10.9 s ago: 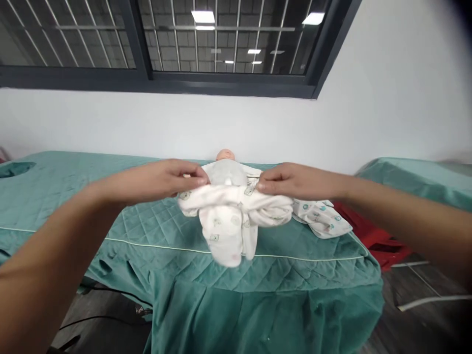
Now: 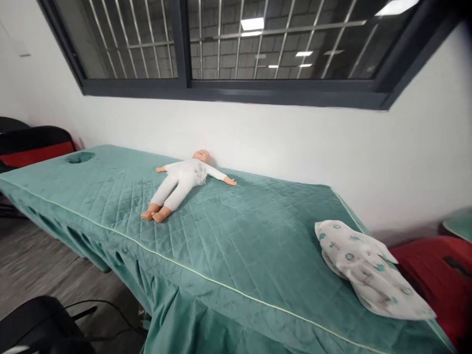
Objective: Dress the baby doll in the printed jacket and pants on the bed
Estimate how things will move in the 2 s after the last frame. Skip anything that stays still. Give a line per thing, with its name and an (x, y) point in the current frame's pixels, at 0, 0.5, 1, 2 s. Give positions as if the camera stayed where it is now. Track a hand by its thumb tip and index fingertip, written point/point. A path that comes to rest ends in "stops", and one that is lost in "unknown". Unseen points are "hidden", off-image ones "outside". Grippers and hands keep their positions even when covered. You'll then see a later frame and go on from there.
white baby jacket with teal print: (367, 269) (367, 269) (367, 269) (251, 244)

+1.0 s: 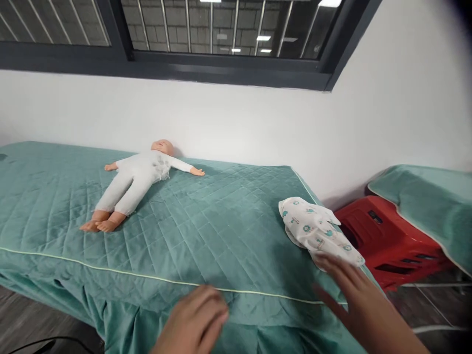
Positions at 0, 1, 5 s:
white baby jacket with teal print: (317, 230) (216, 234) (236, 232)
crumpled printed baby pants: hidden (212, 208) (298, 197)
left hand: (228, 311)/(230, 306) (201, 213)/(202, 206) (196, 213)/(198, 215)

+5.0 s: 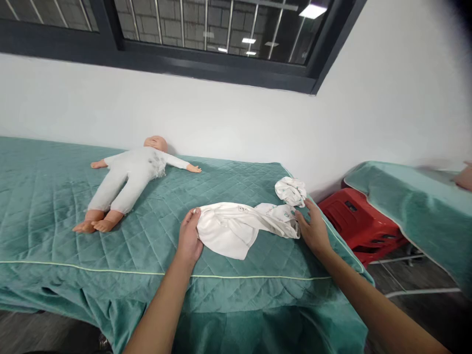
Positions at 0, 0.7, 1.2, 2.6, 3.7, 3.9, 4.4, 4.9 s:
white baby jacket with teal print: (240, 224) (241, 223) (248, 215) (232, 229) (229, 203) stops
left hand: (202, 208)/(203, 210) (220, 217)/(217, 212) (182, 185)/(183, 182) (220, 202)/(215, 193) (221, 181)/(213, 171) (218, 179)/(211, 169) (217, 178)/(210, 169) (216, 183)/(209, 177)
right hand: (296, 211)/(300, 200) (270, 202)/(273, 205) (310, 189)/(300, 185) (236, 205)/(244, 203) (239, 185)/(243, 177) (238, 185)/(243, 176) (235, 184)/(243, 173) (233, 185)/(238, 179)

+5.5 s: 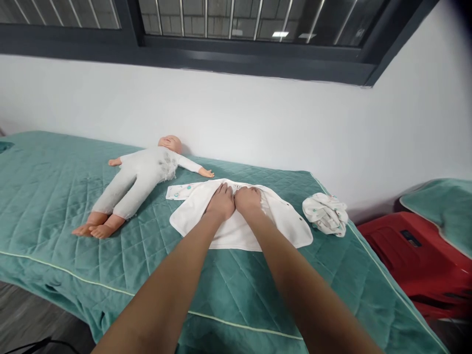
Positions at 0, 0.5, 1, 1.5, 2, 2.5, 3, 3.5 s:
left hand: (233, 194)/(230, 187) (230, 190)/(225, 180) (228, 190)/(223, 181) (230, 197)/(225, 189) (229, 227)/(223, 216) (224, 246)/(222, 248) (127, 177)/(124, 170) (131, 158)/(141, 167)
right hand: (238, 193)/(242, 194) (236, 190)/(247, 179) (235, 190)/(247, 181) (233, 193)/(245, 185) (246, 238)/(246, 224) (264, 244)/(270, 253) (202, 174)/(205, 168) (163, 137)/(173, 139)

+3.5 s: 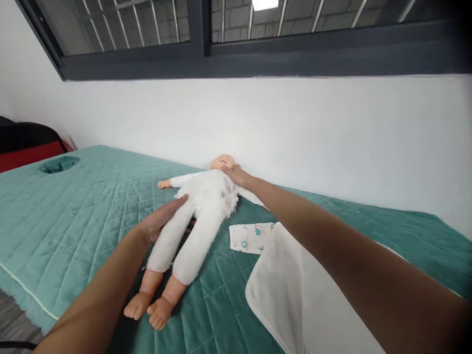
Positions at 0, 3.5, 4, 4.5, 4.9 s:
baby doll with white cloth body: (207, 197) (372, 275) stops
left hand: (190, 195)/(196, 203) (293, 259)/(290, 255) stops

